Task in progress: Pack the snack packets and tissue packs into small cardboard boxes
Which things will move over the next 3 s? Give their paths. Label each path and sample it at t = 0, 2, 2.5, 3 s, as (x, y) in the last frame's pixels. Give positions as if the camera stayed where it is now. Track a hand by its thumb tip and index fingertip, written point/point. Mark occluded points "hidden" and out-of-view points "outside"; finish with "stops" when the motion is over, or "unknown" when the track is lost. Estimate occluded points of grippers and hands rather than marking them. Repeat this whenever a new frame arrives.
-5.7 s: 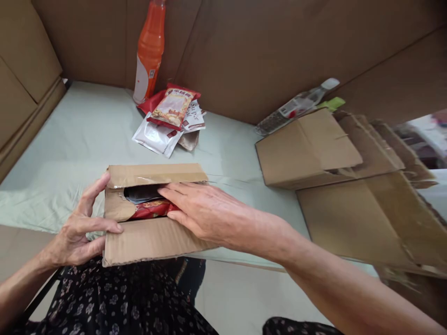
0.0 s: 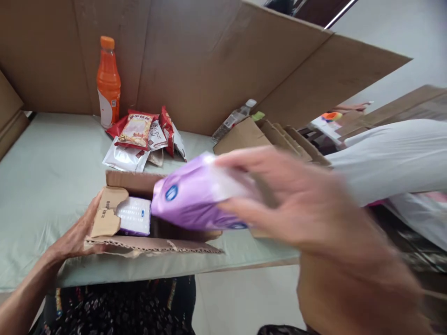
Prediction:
small cardboard box with barcode: hidden (142, 215) (132, 206) (195, 229)
purple tissue pack: (199, 194) (182, 160) stops
purple tissue pack: (134, 216) (157, 134) (160, 132) (160, 132)
right hand: (212, 194)/(202, 171) (166, 124)/(170, 128) (190, 239)/(180, 173) (240, 272)/(261, 210)

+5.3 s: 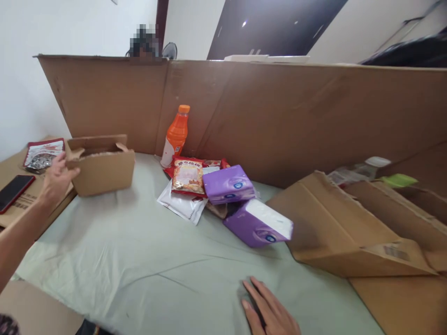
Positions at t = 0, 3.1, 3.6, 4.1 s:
small cardboard box: (100, 167) outside outside outside

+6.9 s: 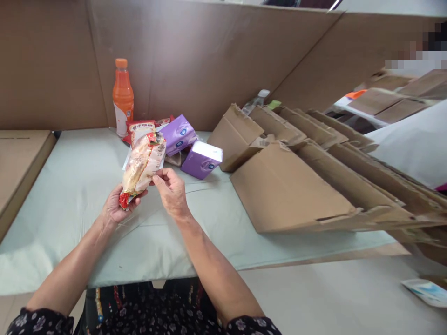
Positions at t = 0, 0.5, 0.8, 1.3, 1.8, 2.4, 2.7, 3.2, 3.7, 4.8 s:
small cardboard box: (293, 191) (293, 191) (293, 191) (293, 191) (293, 191) (288, 184) (260, 228) (157, 216) (172, 221) (209, 219)
clear and red rice cracker bag: (142, 167) (147, 169) (161, 164) (163, 164) (169, 161) (169, 161) (169, 161) (169, 161) (163, 165) hidden
right hand: (152, 175)/(154, 178) (177, 176)/(174, 164) (175, 176)/(177, 169) (181, 178)/(186, 169) (197, 172)/(197, 164) (310, 196)/(310, 194) (313, 258)/(309, 264) (217, 260)/(206, 251) (181, 160)/(182, 151) unknown

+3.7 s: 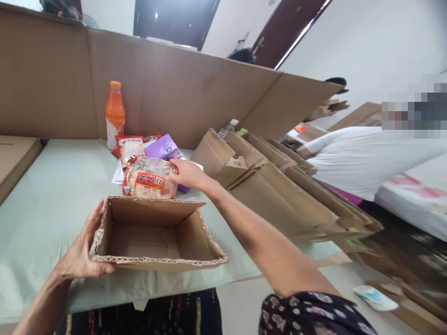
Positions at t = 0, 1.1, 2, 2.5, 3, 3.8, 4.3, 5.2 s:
small cardboard box: (157, 234) (193, 233) (194, 232) (181, 239) (184, 231) (184, 227) (185, 230) (171, 243)
clear and red rice cracker bag: (150, 179) hidden (183, 221) (158, 232) (179, 224) (179, 224) hidden hidden
left hand: (110, 269)/(101, 201) (183, 275)/(147, 185) (172, 270)/(137, 188) (137, 263)/(122, 210) (139, 247)/(145, 228) (151, 244)/(146, 229) (149, 229)/(153, 205) (144, 267)/(153, 231)

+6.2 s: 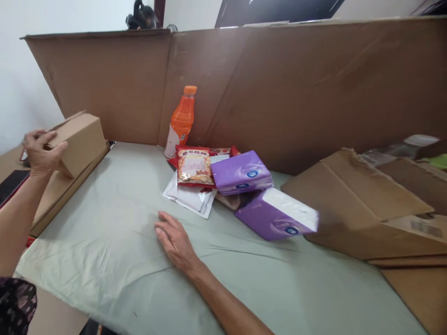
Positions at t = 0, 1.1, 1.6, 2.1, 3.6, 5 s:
small cardboard box: (420, 300) (420, 300) outside (195, 239) (232, 262) hidden
purple tissue pack: (242, 173) (242, 173) (242, 173) (242, 173) (242, 173) (279, 154)
right hand: (158, 229)/(152, 227) (216, 211)/(211, 203) outside outside unknown

